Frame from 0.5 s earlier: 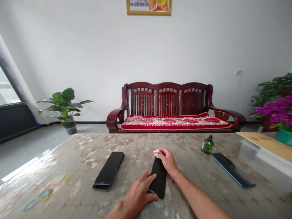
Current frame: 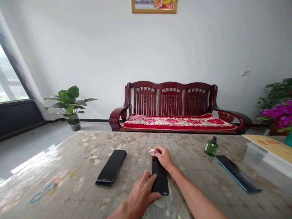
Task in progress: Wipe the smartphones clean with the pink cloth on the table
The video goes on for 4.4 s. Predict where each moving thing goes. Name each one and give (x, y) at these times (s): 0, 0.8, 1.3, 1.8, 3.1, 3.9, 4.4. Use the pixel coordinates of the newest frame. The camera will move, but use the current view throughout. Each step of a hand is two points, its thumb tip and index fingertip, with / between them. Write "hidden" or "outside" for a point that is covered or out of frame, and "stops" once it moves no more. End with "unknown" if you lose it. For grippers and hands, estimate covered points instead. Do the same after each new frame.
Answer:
small pink cloth: (153, 151) (157, 161) (156, 158) (155, 157) (161, 165) (158, 156) (158, 161)
right hand: (153, 151)/(153, 151) (160, 161)/(156, 164) (160, 158)/(155, 161) (159, 157)/(155, 160) (166, 165)/(160, 167) (162, 158)/(158, 160) (162, 161)/(158, 164)

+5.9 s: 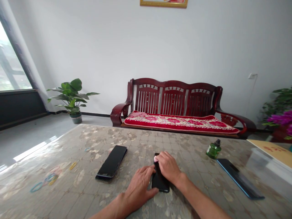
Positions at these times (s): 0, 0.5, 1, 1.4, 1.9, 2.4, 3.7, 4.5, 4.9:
black smartphone: (161, 172) (161, 167) (163, 165) stops
small pink cloth: (156, 159) (158, 154) (161, 156) (162, 154) (163, 154) (160, 149) (161, 159) (162, 163) (163, 163)
left hand: (154, 190)/(157, 175) (157, 183)/(158, 167) (160, 181)/(159, 163) (160, 181)/(159, 163) (161, 180)/(160, 162) (160, 181)/(160, 163) (159, 179)/(161, 162) (155, 163)/(158, 160) (155, 156)/(167, 152)
right hand: (159, 159)/(156, 161) (161, 154)/(157, 156) (164, 155)/(160, 158) (165, 154)/(161, 157) (167, 155)/(162, 157) (163, 151)/(159, 153) (165, 158)/(161, 161) (167, 164)/(163, 166) (168, 164)/(164, 166)

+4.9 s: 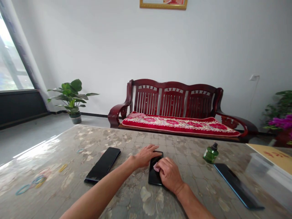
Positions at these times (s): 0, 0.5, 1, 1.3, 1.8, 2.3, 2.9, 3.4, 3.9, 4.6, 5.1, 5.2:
black smartphone: (156, 168) (158, 169) (155, 162) stops
small pink cloth: (156, 167) (161, 161) (166, 161) (160, 163) (166, 158) (163, 154) (162, 155) (157, 160) (160, 159) (159, 160) (157, 160) (157, 159)
left hand: (150, 160)/(162, 155) (149, 165)/(157, 156) (146, 171)/(148, 155) (145, 172)/(147, 158) stops
right hand: (162, 168)/(157, 171) (166, 163)/(161, 164) (171, 163)/(165, 164) (163, 165)/(159, 167) (169, 160)/(165, 161) (165, 156)/(161, 157) (164, 156)/(161, 158) (160, 160)/(157, 162) (162, 157)/(159, 159) (161, 156)/(160, 159) (158, 161)/(155, 161) (158, 160)/(154, 161)

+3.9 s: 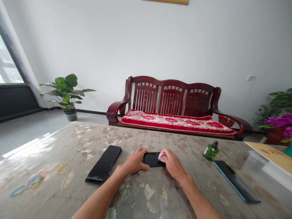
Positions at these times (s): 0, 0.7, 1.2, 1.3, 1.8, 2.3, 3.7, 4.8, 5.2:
small pink cloth: (162, 156) (161, 158) (159, 157) (159, 157) (161, 156) (156, 159) (165, 154) (149, 162) (160, 161)
right hand: (164, 155)/(161, 157) (163, 154)/(162, 156) (160, 159)/(157, 158) (160, 158)/(156, 158) (162, 156)/(159, 157) (158, 161)/(154, 162) (168, 155)/(162, 155) (153, 163)/(150, 166) (163, 163)/(158, 164)

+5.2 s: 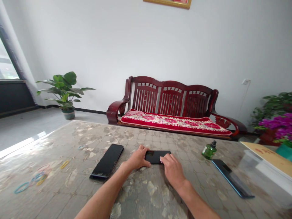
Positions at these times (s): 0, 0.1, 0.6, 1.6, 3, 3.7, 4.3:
small pink cloth: (162, 159) (154, 161) (164, 156) (171, 147) (164, 150) (174, 149) (176, 148)
left hand: (148, 167)/(149, 152) (148, 166)/(149, 152) (148, 166)/(148, 151) (148, 158)/(150, 151) (151, 156)/(152, 155) (156, 157)/(157, 155) (170, 154)/(169, 155)
right hand: (164, 161)/(160, 162) (159, 162)/(155, 164) (167, 158)/(162, 156) (175, 149)/(169, 146) (167, 153)/(161, 150) (179, 152)/(173, 148) (181, 152)/(175, 147)

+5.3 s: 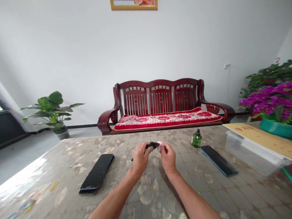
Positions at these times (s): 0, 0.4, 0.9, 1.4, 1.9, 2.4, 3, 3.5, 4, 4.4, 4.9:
black smartphone: (147, 150) (150, 149) (149, 158) (148, 158) (147, 162) stops
small pink cloth: (160, 145) (159, 153) (155, 151) (153, 154) (155, 154) (148, 156) (148, 154) (145, 155) (142, 155) (146, 153) (150, 150)
left hand: (150, 146)/(150, 147) (148, 148)/(149, 147) (146, 168)/(150, 163) (147, 173)/(152, 168) (147, 178)/(149, 169) (146, 177)/(149, 168) (146, 178)/(148, 167) (147, 177)/(149, 168) (147, 177)/(150, 168) (147, 176)/(149, 168) (146, 176)/(147, 169)
right hand: (161, 145)/(159, 143) (156, 151)/(154, 152) (157, 151)/(155, 148) (155, 154)/(153, 152) (156, 154)/(153, 152) (151, 156)/(147, 160) (152, 153)/(148, 156) (148, 154)/(144, 157) (145, 154)/(142, 158) (148, 153)/(145, 157) (153, 151)/(149, 154)

